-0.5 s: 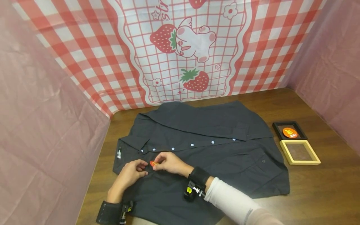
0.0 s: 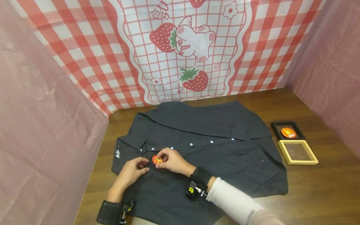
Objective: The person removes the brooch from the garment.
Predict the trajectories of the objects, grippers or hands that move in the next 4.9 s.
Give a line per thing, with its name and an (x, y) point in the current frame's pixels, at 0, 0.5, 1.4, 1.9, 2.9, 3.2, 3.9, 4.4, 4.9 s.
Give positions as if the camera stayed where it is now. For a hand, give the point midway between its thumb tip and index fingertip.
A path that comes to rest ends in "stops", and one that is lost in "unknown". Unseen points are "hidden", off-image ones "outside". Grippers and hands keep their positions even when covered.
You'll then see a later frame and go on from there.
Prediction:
round red-orange brooch: (157, 160) (161, 158) (163, 159) (163, 156) stops
left hand: (152, 165) (157, 160) (162, 159) (162, 157) (162, 154) (162, 154) (164, 154) stops
right hand: (160, 162) (164, 159) (166, 161) (166, 157) (167, 153) (168, 153) (169, 153) (169, 155) (168, 158)

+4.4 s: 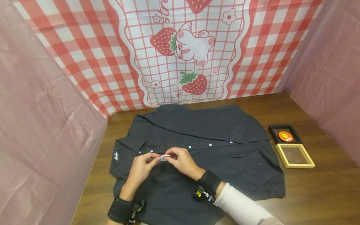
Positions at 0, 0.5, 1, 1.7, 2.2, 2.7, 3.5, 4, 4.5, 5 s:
round red-orange brooch: (165, 157) (164, 158) (166, 160) (171, 160) (181, 157) (187, 154) (193, 152) (197, 150) (203, 148) (211, 147)
right hand: (168, 157) (167, 160) (168, 161) (172, 162) (181, 159) (188, 156) (193, 153) (197, 152) (203, 150) (211, 149)

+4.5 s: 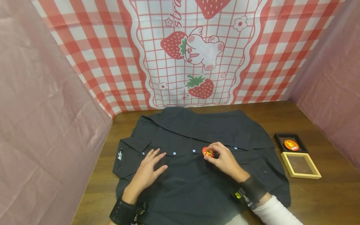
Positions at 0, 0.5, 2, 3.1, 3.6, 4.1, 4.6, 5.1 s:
round red-orange brooch: (209, 153) (216, 151) (245, 151) (276, 149) (285, 153) (295, 159) (296, 161) (297, 162)
left hand: (170, 160) (170, 160) (165, 159) stops
right hand: (208, 154) (216, 153) (245, 151) (275, 150) (283, 153) (293, 156) (296, 158) (298, 161)

